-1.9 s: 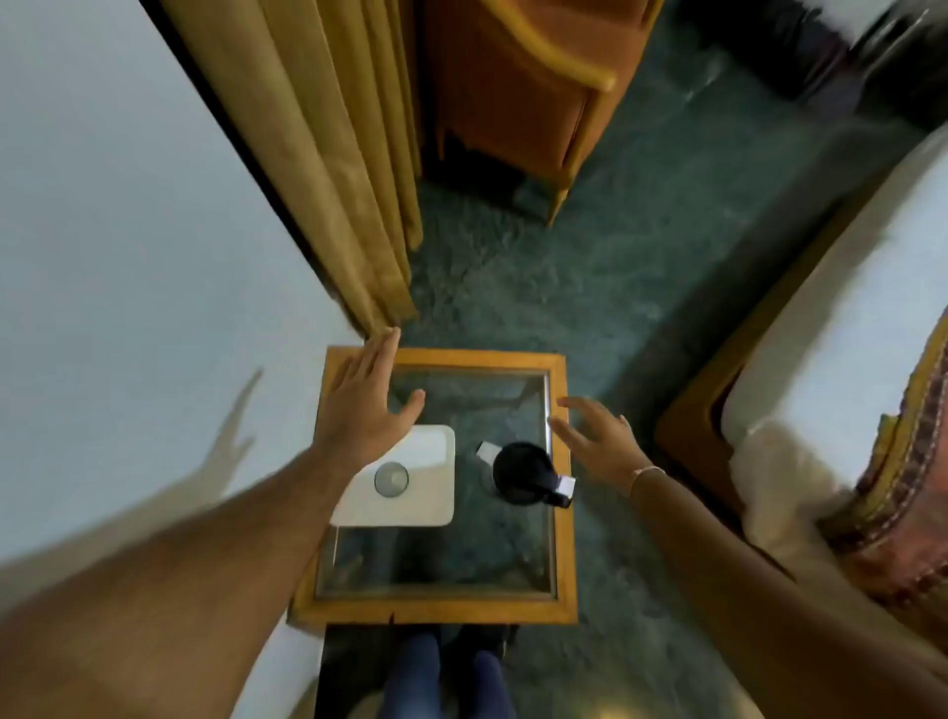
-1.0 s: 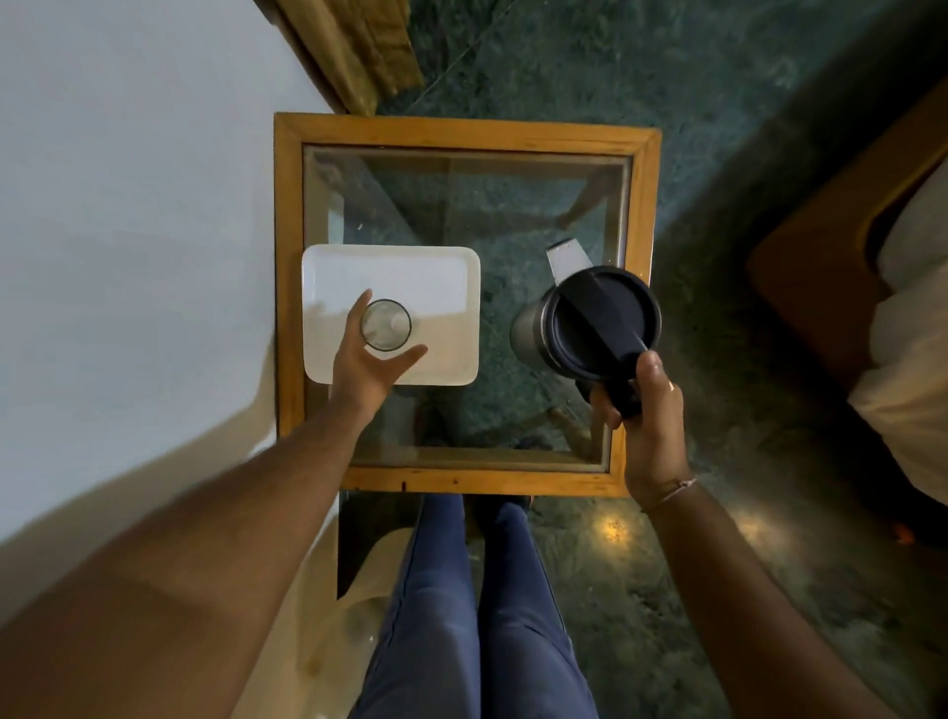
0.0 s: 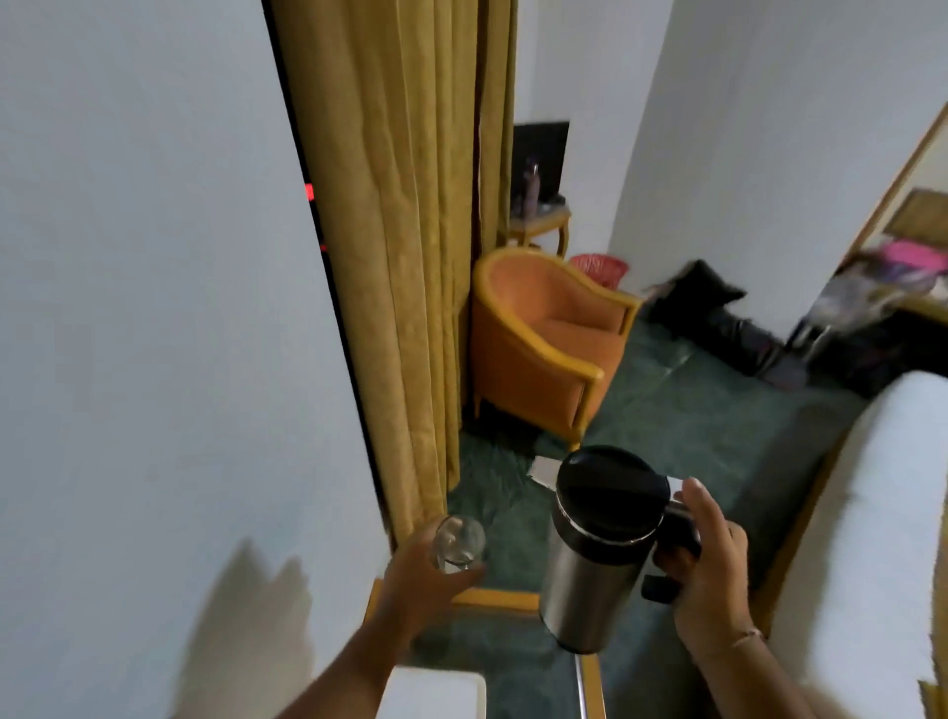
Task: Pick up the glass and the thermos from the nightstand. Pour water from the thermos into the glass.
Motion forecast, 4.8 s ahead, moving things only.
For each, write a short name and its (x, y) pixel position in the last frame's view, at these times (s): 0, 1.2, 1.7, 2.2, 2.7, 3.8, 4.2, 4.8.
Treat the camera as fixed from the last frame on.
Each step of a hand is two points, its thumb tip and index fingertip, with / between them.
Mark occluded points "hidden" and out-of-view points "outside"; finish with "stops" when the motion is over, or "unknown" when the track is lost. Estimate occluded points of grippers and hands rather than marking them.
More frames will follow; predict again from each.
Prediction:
clear drinking glass: (458, 546) (541, 211) (562, 213) (578, 211) (566, 210) (583, 240) (587, 244) (602, 259)
steel thermos with black lid: (600, 546) (828, 149) outside outside outside outside outside outside
left hand: (491, 557)/(466, 519) (615, 180)/(570, 149) (636, 170)/(576, 134) (645, 164)/(586, 120) (636, 164)/(576, 135) (647, 209)/(595, 175) (653, 220)/(599, 181) (684, 236)/(608, 181)
right hand: (693, 478)/(655, 520) outside outside outside outside outside outside outside

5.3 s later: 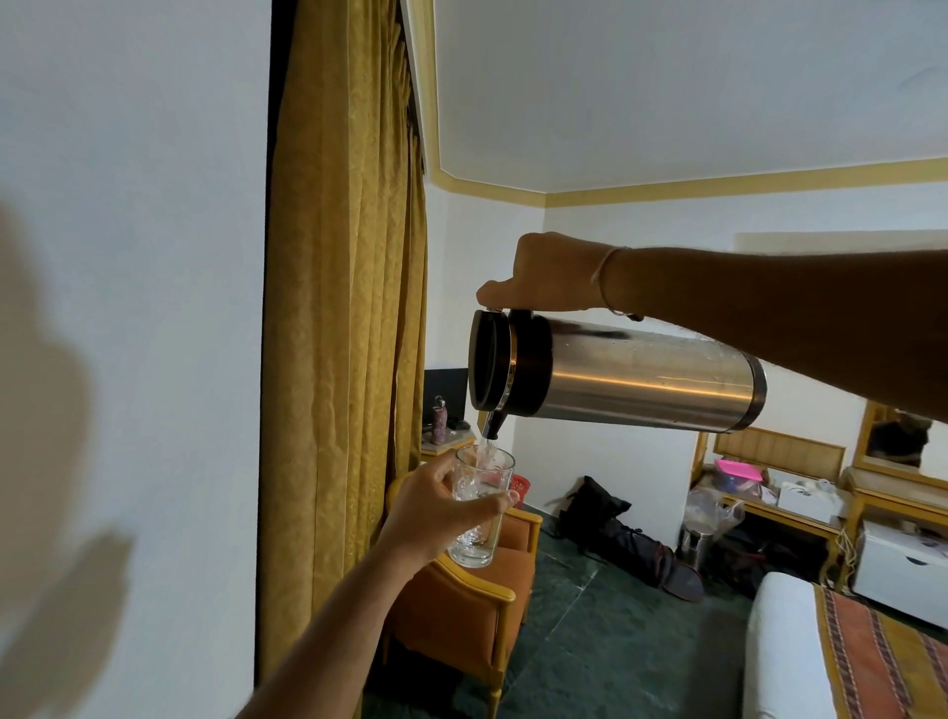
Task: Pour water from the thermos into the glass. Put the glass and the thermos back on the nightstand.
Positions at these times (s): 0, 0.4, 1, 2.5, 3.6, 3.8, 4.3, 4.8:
clear drinking glass: (478, 507) (484, 507) (488, 510) (488, 502) (427, 651) outside outside outside
steel thermos with black lid: (616, 375) (611, 384) (618, 395) (615, 398) (559, 676) outside outside outside
left hand: (512, 495)/(482, 472) (519, 497)/(496, 473) (522, 499)/(494, 472) (521, 491)/(501, 462) (462, 659)/(431, 613) outside outside outside
right hand: (482, 290)/(540, 289) (483, 301)/(539, 299) (493, 309)/(548, 307) (501, 309)/(554, 317) (611, 578)/(598, 606) (594, 712)/outside outside outside

